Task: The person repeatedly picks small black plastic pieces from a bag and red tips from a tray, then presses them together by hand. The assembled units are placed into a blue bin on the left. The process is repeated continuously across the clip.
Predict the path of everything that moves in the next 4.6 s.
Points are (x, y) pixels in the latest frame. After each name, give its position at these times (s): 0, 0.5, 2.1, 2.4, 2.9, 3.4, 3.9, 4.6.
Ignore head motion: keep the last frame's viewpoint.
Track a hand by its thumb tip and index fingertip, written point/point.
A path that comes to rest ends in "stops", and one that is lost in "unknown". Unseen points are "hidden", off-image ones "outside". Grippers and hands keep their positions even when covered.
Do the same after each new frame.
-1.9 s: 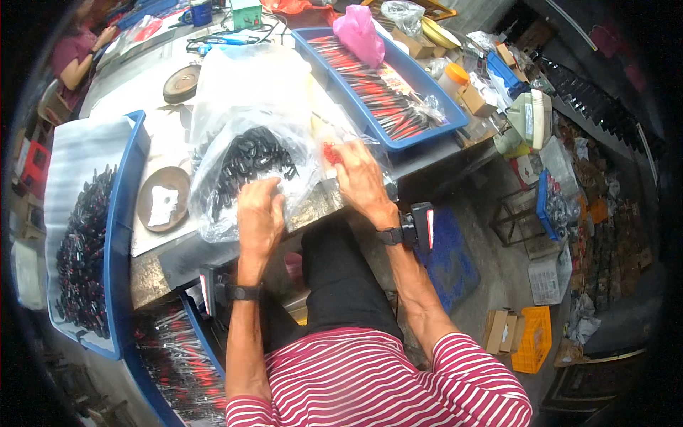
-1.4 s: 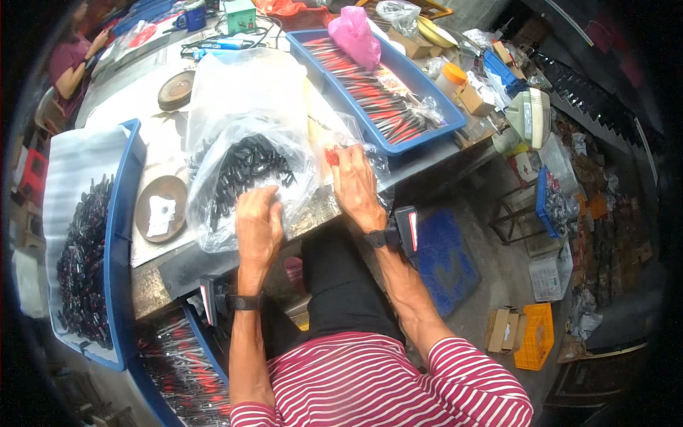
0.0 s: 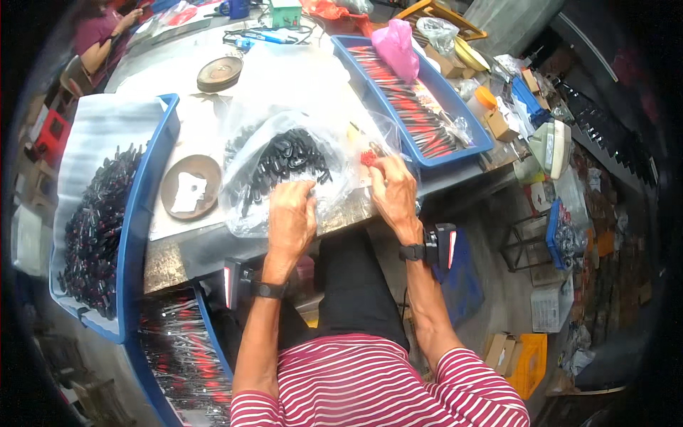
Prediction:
clear plastic bag of black pieces: (288, 149) (288, 149) (280, 134) (281, 133) (284, 139) stops
left hand: (311, 201)/(312, 184) (312, 201)/(313, 184) (320, 201)/(287, 150) (321, 200)/(292, 150) (317, 199)/(314, 169) (315, 198)/(311, 174) (320, 190)/(325, 165) (320, 175)/(318, 165)
right hand: (376, 169)/(376, 166) (360, 83)/(362, 74) (341, 73)/(337, 52) (338, 66)/(340, 47) (359, 81)/(368, 54) (344, 215)/(341, 200) (331, 193)/(338, 170) (343, 180)/(345, 160)

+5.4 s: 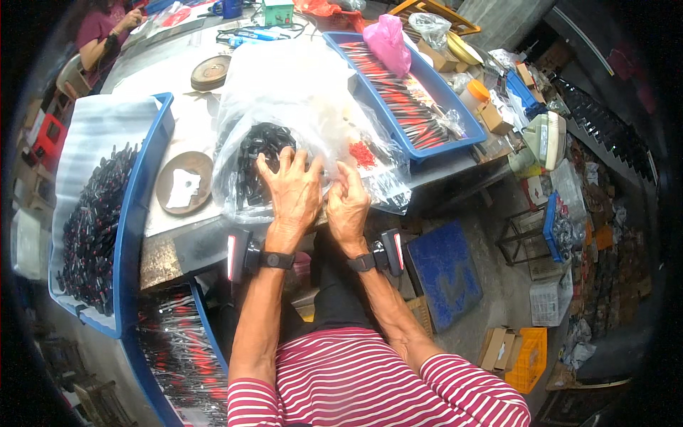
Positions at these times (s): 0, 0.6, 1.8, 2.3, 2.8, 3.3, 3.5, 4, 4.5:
clear plastic bag of black pieces: (277, 137) (278, 136) (277, 139) (275, 135) (270, 120) (263, 123) (262, 127) (264, 132) (256, 135)
left hand: (315, 175)/(313, 162) (312, 185)/(312, 163) (241, 89)/(211, 71) (228, 80)/(234, 81) (206, 62)/(216, 49) (191, 61)/(200, 49) (193, 65)/(203, 56) (210, 81)/(202, 74) (262, 213)/(248, 190)
right hand: (339, 185)/(340, 163) (335, 185)/(336, 165) (326, 204)/(327, 179) (317, 203)/(322, 179) (311, 192)/(318, 165) (310, 166)/(317, 138) (312, 172)/(315, 144) (298, 190)/(298, 173) (298, 187)/(296, 183)

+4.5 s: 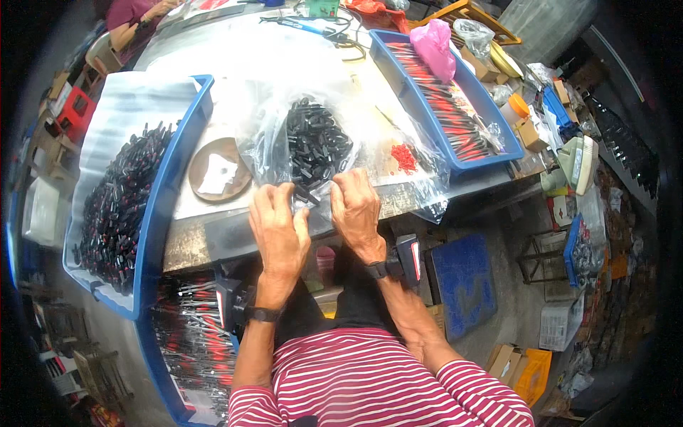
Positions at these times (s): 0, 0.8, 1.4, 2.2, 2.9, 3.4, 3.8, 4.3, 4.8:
small black plastic piece: hidden hidden hidden hidden hidden (305, 196) (330, 199) (336, 207) (338, 210)
tiny red ring tip: hidden hidden hidden hidden hidden (351, 186) (337, 191) (342, 201) hidden
left hand: (300, 208)/(289, 183) (295, 187)/(285, 169) (297, 201)/(308, 184) (302, 198)/(302, 181) (305, 194)/(298, 183) (305, 199)/(300, 186) (326, 213)/(326, 197) (332, 221)/(331, 203) (333, 222)/(334, 204)
right hand: (338, 185)/(337, 180) (328, 198)/(330, 193) (420, 182)/(419, 176) (391, 175)/(392, 173) (397, 171)/(398, 171) (356, 191)/(353, 187) (343, 197)/(340, 191) (345, 204)/(341, 197) (346, 212)/(344, 202)

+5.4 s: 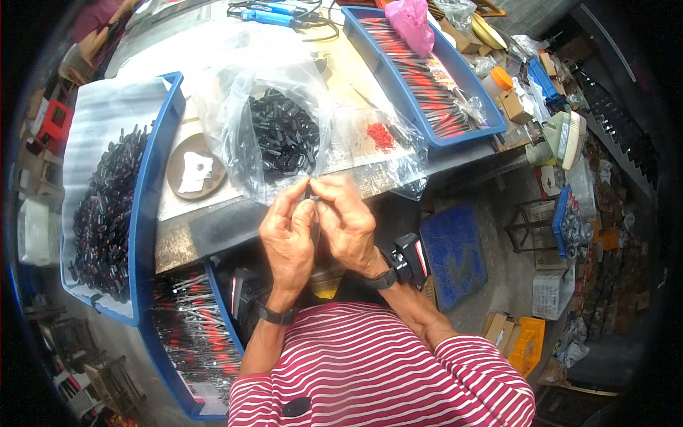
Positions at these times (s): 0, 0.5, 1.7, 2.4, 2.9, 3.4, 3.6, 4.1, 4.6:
small black plastic piece: (308, 191) (309, 188) (315, 227) (311, 237) (313, 242) hidden hidden hidden hidden
tiny red ring tip: hidden (311, 181) (323, 225) (318, 236) hidden hidden hidden hidden hidden
left hand: (308, 202)/(307, 180) (307, 198)/(309, 184) (305, 234)/(303, 224) (304, 245)/(299, 236) (309, 246)/(301, 245) (226, 214)/(219, 203) (124, 197)/(117, 190) (224, 185)/(225, 175) (296, 167)/(309, 154)
right hand: (322, 204)/(316, 186) (326, 210)/(318, 184) (328, 226)/(326, 222) (325, 233)/(322, 229) (320, 241)/(316, 234) (335, 216)/(329, 206) (333, 219)/(325, 210) (362, 192)/(354, 185) (392, 160)/(391, 153)

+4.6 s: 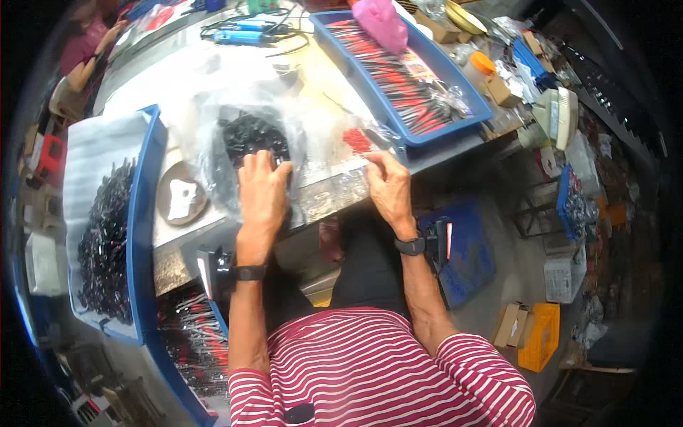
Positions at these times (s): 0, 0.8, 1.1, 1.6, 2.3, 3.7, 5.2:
small black plastic piece: hidden hidden hidden (318, 204) (323, 203) (307, 207) (300, 198)
tiny red ring tip: hidden hidden hidden hidden (349, 155) (311, 196) (301, 190)
left hand: (276, 183)/(287, 168) (274, 164)/(276, 155) (289, 197)/(290, 187) (313, 209)/(318, 195) (319, 212)/(322, 200) (305, 215)/(302, 205) (299, 211)/(296, 190)
right hand: (372, 164)/(369, 157) (365, 156)/(366, 154) (366, 156)/(367, 154) (361, 152)/(363, 154) (353, 157)/(351, 153) (317, 197)/(311, 193) (308, 206)/(306, 189)

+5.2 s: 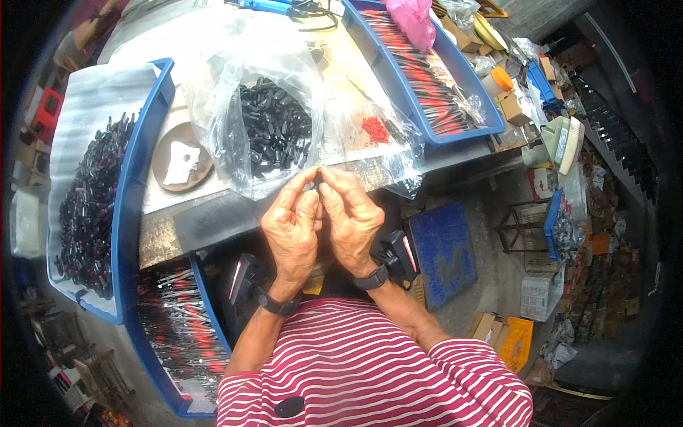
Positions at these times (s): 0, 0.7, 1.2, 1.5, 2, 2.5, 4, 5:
small black plastic piece: (317, 178) (313, 193) (309, 212) (313, 220) (297, 216) hidden hidden hidden
small black plastic piece: hidden hidden hidden hidden hidden hidden (279, 159) (333, 167)
tiny red ring tip: (319, 170) (321, 187) (320, 210) (321, 217) hidden hidden hidden hidden
left hand: (315, 192)/(313, 169) (304, 199)/(314, 185) (299, 217)/(305, 207) (301, 224)/(296, 220) (289, 220)/(286, 216) (85, 205)/(72, 206) (277, 167)/(277, 154) (321, 181)/(323, 167)
right hand: (324, 188)/(325, 169) (330, 190)/(325, 181) (327, 210)/(325, 204) (327, 218)/(322, 212) (310, 218)/(302, 208) (339, 194)/(329, 186) (367, 146)/(370, 143) (353, 159)/(351, 157)

